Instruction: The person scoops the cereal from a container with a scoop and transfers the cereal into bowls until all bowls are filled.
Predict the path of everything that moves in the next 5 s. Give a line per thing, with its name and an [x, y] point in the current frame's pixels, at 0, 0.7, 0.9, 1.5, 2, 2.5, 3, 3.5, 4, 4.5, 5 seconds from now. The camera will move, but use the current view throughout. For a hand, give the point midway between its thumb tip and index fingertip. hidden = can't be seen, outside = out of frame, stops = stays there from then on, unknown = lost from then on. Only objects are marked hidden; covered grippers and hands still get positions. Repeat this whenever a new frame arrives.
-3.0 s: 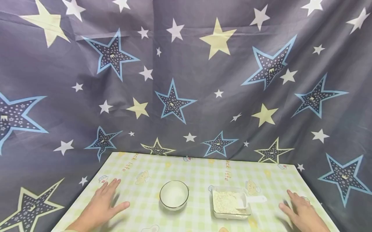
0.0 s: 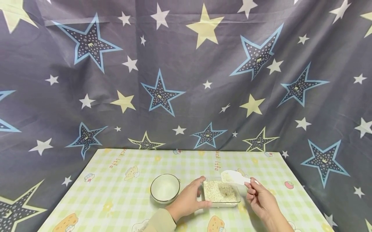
white plastic scoop: [238, 179] [235, 178] [234, 176] [210, 171] [188, 173] [172, 180] [178, 177] [212, 171] [243, 176] [238, 181] [236, 183]
left hand: [204, 189] [203, 188] [196, 184] [158, 187] [159, 187] [159, 187] [159, 187] [159, 186] [189, 190] [204, 190] [204, 188]
right hand: [245, 177] [244, 176] [242, 173] [217, 166] [193, 163] [171, 176] [180, 171] [218, 162] [248, 167] [238, 172] [237, 173]

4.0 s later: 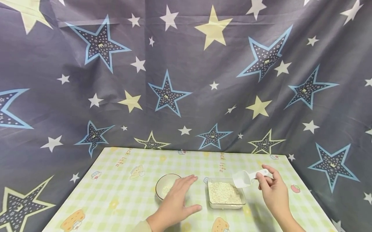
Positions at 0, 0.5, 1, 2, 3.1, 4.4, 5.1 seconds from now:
white plastic scoop: [248, 177] [243, 182] [241, 184] [239, 183] [242, 187] [208, 173] [177, 179]
left hand: [195, 190] [210, 191] [209, 189] [208, 189] [208, 189] [165, 187] [164, 185]
right hand: [254, 169] [244, 173] [243, 174] [242, 175] [248, 183] [217, 167] [177, 172]

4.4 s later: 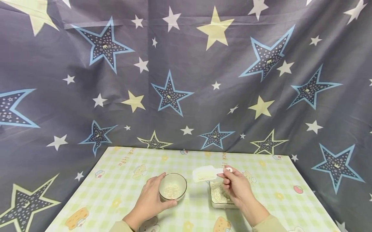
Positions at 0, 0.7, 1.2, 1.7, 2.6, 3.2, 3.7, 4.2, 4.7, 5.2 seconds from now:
white plastic scoop: [210, 173] [179, 178] [186, 176] [226, 176] [249, 181] [244, 188] [244, 189] [243, 180] [239, 178] [213, 173]
left hand: [167, 186] [167, 184] [167, 185] [172, 184] [212, 188] [210, 187] [210, 187] [210, 187] [203, 183] [167, 184]
right hand: [219, 167] [179, 171] [188, 170] [229, 166] [249, 174] [247, 180] [249, 183] [251, 181] [246, 178] [221, 168]

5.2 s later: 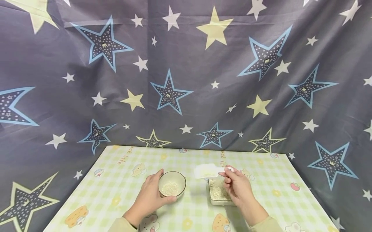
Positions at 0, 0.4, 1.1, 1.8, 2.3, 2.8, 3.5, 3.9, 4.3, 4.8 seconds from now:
white plastic scoop: [212, 171] [188, 174] [196, 170] [248, 176] [243, 181] [243, 186] [243, 189] [243, 177] [238, 177] [233, 173]
left hand: [166, 182] [166, 182] [166, 182] [195, 183] [210, 182] [209, 183] [209, 183] [209, 183] [207, 182] [171, 178]
right hand: [219, 166] [190, 164] [199, 162] [249, 168] [239, 170] [244, 177] [250, 184] [252, 180] [247, 178] [243, 172]

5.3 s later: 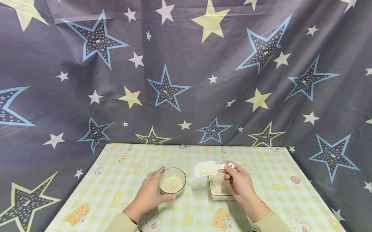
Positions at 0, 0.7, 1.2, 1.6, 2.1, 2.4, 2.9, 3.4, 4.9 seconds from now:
white plastic scoop: [212, 168] [181, 171] [190, 166] [233, 165] [240, 171] [235, 173] [233, 173] [236, 178] [234, 169]
left hand: [165, 180] [165, 179] [165, 178] [166, 178] [177, 178] [203, 183] [209, 180] [210, 180] [178, 176]
right hand: [220, 162] [183, 164] [194, 161] [236, 158] [241, 165] [236, 165] [235, 163] [238, 167] [241, 165]

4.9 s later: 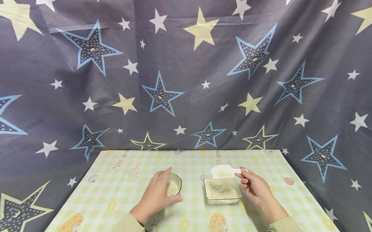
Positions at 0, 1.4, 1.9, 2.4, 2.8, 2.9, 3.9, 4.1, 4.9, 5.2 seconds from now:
white plastic scoop: [228, 171] [183, 173] [200, 168] [238, 171] [234, 174] [230, 180] [236, 182] [234, 183] [234, 176] [232, 175]
left hand: [174, 181] [161, 185] [161, 185] [172, 182] [199, 184] [204, 185] [204, 185] [204, 185] [204, 185] [199, 181]
right hand: [236, 167] [183, 166] [205, 159] [242, 163] [234, 170] [229, 174] [238, 171] [238, 175] [243, 176] [241, 173]

